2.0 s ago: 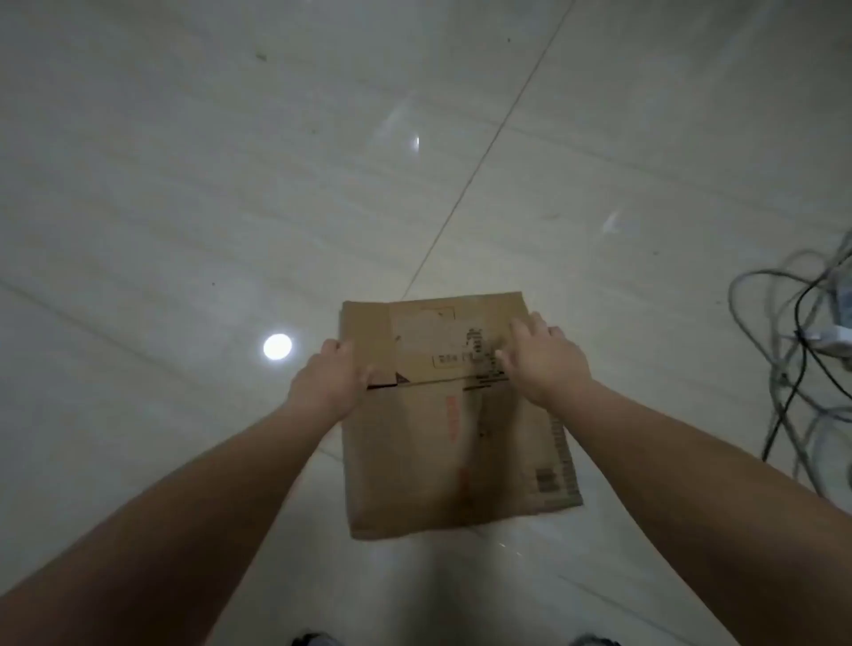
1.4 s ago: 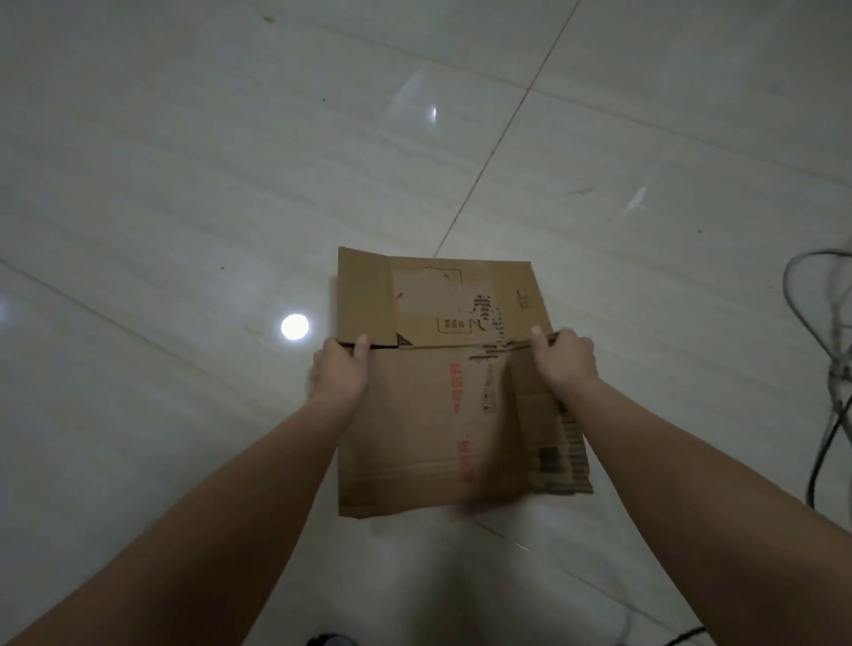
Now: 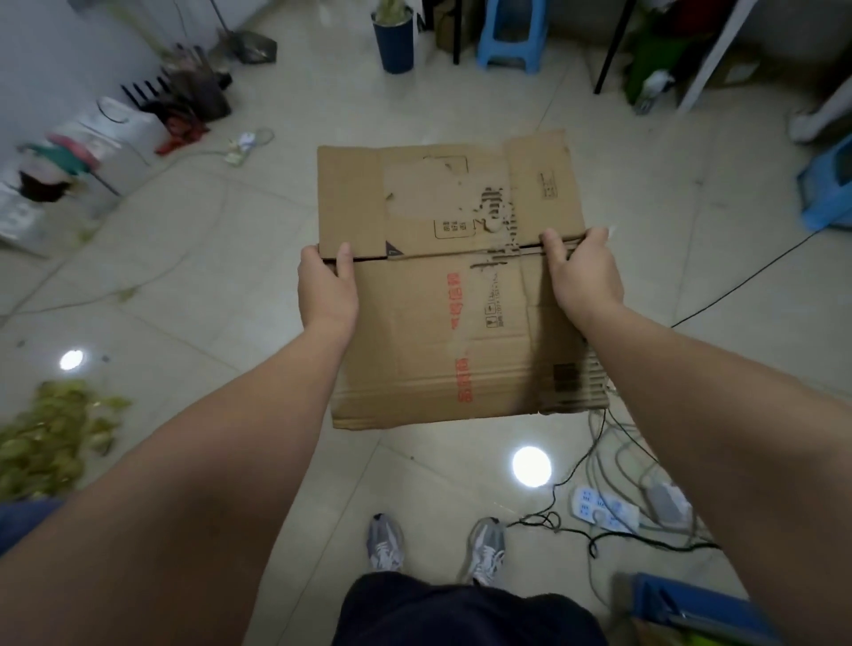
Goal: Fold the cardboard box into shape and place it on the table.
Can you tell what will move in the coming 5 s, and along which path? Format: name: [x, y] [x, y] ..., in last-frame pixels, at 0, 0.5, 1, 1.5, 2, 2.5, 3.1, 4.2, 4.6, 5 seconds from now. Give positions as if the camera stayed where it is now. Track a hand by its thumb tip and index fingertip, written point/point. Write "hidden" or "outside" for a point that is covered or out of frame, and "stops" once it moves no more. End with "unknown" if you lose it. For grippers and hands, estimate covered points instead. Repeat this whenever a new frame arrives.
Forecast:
small brown cardboard box: [459, 280] [498, 235] [501, 85] [528, 2] outside outside outside outside outside outside
left hand: [340, 241]/[332, 251] [397, 192]/[385, 202] [425, 39]/[417, 56] outside outside outside outside outside outside outside
right hand: [555, 228]/[580, 242] [587, 189]/[609, 205] [573, 51]/[593, 70] outside outside outside outside outside outside outside

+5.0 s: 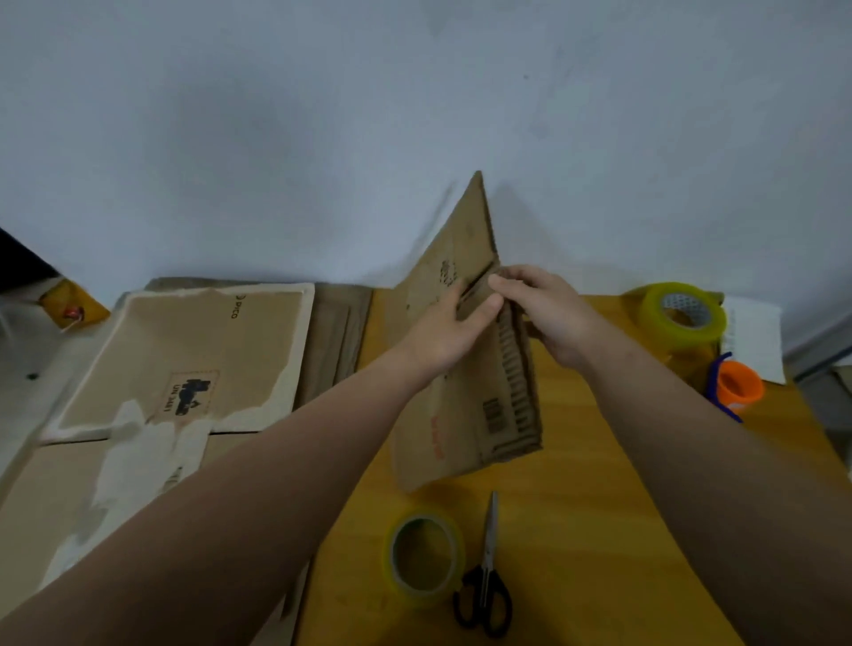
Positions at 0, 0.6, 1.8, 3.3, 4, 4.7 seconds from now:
small brown cardboard box: [459, 353] [431, 357] [458, 351] [452, 332] [452, 342] [440, 337]
left hand: [499, 291]/[469, 271] [432, 267]/[422, 258] [357, 262]/[338, 244] [370, 272]/[359, 215] [433, 318]/[430, 281] [417, 329]/[417, 304]
right hand: [490, 272]/[485, 275] [442, 261]/[432, 285] [561, 270]/[554, 264] [397, 336]/[417, 284] [487, 290]/[483, 207] [434, 318]/[462, 295]

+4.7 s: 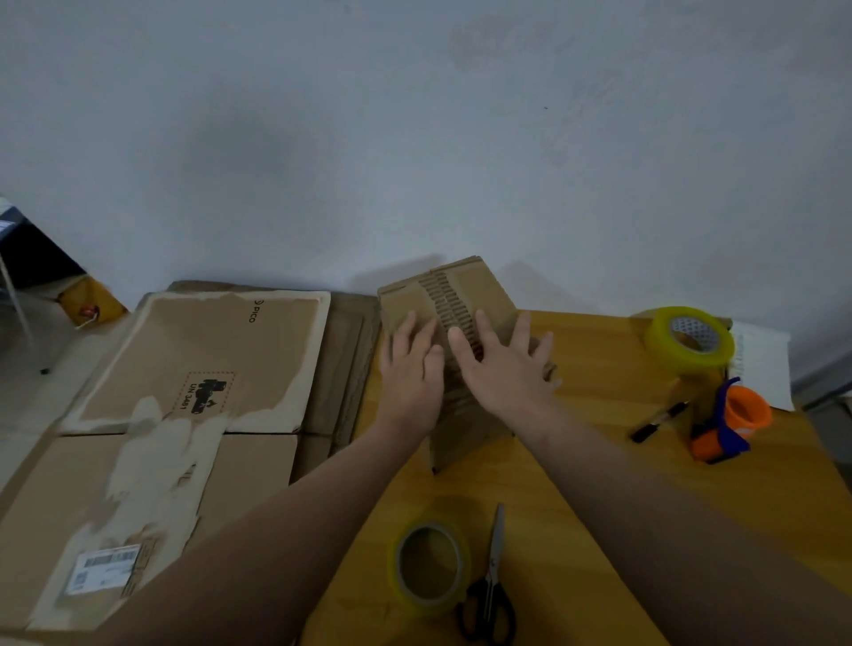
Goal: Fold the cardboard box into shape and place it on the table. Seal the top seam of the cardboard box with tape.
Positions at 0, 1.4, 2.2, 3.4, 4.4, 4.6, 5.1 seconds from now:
small brown cardboard box: [455, 349] [471, 359] stops
yellowish tape roll with green core: [429, 563] [429, 563] [465, 477] [541, 322] [492, 287] [482, 300] [485, 300]
left hand: [434, 340]/[434, 316] [436, 456]/[440, 419] [432, 490]/[414, 477] [466, 245]/[460, 273] [334, 264]/[340, 280] [339, 290]/[349, 310] [353, 301]/[360, 322]
right hand: [451, 330]/[477, 309] [483, 433]/[475, 410] [525, 493]/[494, 478] [590, 306]/[567, 336] [454, 239]/[463, 242] [443, 254]/[452, 258] [446, 262]/[455, 270]

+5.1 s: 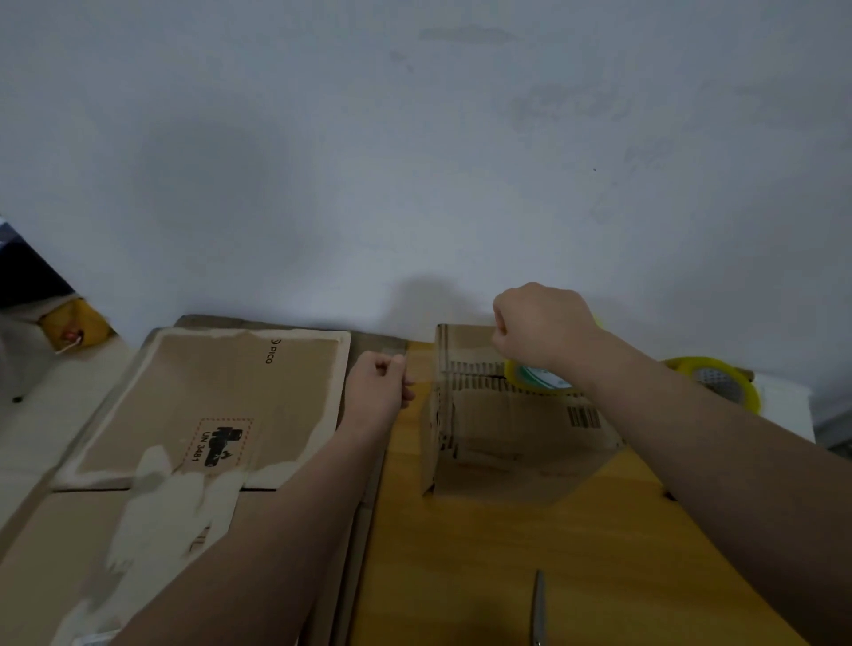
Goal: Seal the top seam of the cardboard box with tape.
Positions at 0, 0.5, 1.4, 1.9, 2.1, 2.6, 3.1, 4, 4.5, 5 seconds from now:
small brown cardboard box: [516, 416] [516, 416] [517, 411] [521, 416] [526, 417] [531, 417] [529, 415] [518, 407] [515, 397] [527, 387]
yellowish tape roll with green core: [546, 362] [540, 358] [550, 346] [554, 330] [616, 352] [608, 366] [624, 354] [697, 388] [705, 451] [638, 479]
left hand: [396, 354]/[401, 375] [422, 380]/[411, 394] [477, 380]/[448, 327] [507, 414]/[465, 336] [515, 414]/[474, 336] [556, 421]/[515, 351] [558, 417]/[511, 341] [647, 467]/[575, 362] [591, 454]/[571, 353] [562, 442]/[586, 374]
right hand: [503, 320]/[510, 328] [506, 323]/[513, 329] [528, 309]/[540, 301] [514, 288]/[541, 290] [559, 310]/[582, 303] [559, 317]/[578, 317] [593, 292]/[626, 332] [638, 326]/[664, 360] [647, 367]/[693, 404] [634, 417]/[626, 427]

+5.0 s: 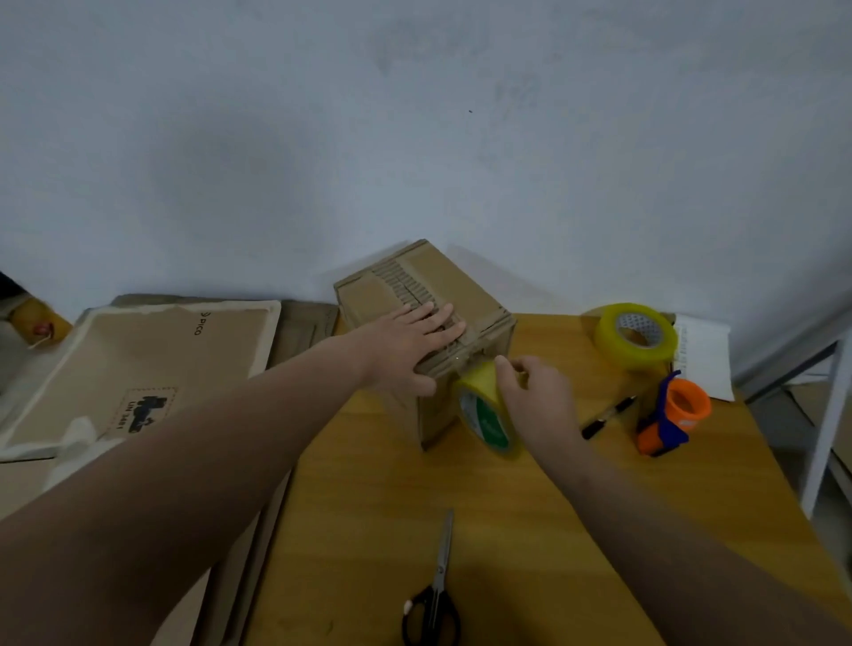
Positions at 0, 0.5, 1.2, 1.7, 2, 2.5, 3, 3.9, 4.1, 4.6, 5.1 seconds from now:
small brown cardboard box: [423, 336] [435, 328] [466, 312] [470, 330] [467, 329] [469, 324] [471, 321] [441, 341] [436, 346] stops
yellowish tape roll with green core: [491, 406] [473, 409] [430, 401] [401, 409] [387, 421] [392, 435] [401, 426] [381, 471] [391, 473] [392, 491] [385, 482]
black-handled scissors: [438, 589] [438, 589] [438, 589] [438, 589] [438, 589] [438, 589] [438, 589] [438, 589] [438, 589] [452, 569] [503, 511]
left hand: [440, 381]/[467, 316] [426, 371]/[472, 322] [436, 354]/[415, 354] [411, 362]/[407, 390] [393, 378]/[377, 408] [398, 388]/[394, 387] [410, 389]/[407, 386] [383, 433]/[383, 415] [392, 449]/[386, 424] [401, 469]/[390, 441] [387, 424]/[382, 415]
right hand: [499, 351]/[501, 363] [481, 372]/[492, 377] [446, 357]/[461, 290] [431, 333]/[447, 309] [423, 336]/[436, 297] [416, 342]/[436, 292] [421, 339]/[430, 296] [421, 377]/[420, 343] [438, 474]/[443, 478] [440, 596]/[455, 553] [503, 529]/[504, 502]

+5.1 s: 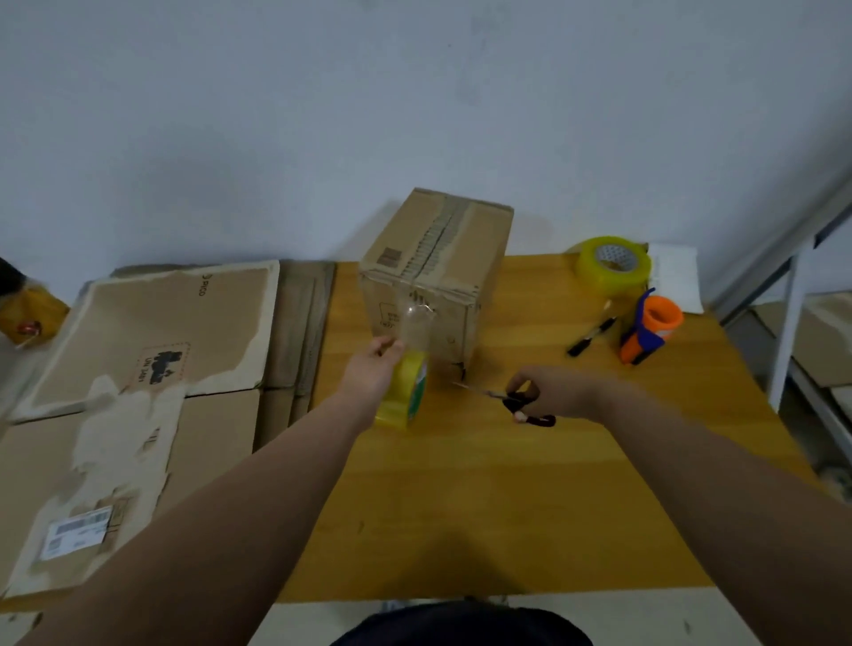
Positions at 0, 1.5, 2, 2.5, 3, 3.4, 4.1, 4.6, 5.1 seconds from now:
small brown cardboard box: [435, 273] [435, 273] [435, 273] [435, 273] [436, 274] [436, 274] [440, 249] stops
yellowish tape roll with green core: [402, 388] [373, 396] [336, 430] [347, 377] [347, 327] [345, 333] [375, 311] [409, 318] [427, 287]
black-handled scissors: [509, 401] [438, 359] [453, 411] [442, 441] stops
left hand: [400, 334]/[393, 332] [375, 338]/[377, 343] [336, 378]/[336, 383] [345, 327]/[350, 330] [340, 270]/[347, 284] [340, 277]/[344, 290] [358, 282]/[359, 267] [396, 269]/[346, 219] [388, 246]/[381, 258]
right hand: [510, 415]/[509, 398] [430, 372]/[438, 374] [448, 429]/[457, 405] [427, 394]/[444, 409] [398, 254]/[418, 229] [401, 292]/[403, 251] [395, 281]/[405, 278] [402, 274]/[401, 285] [409, 315]/[446, 253]

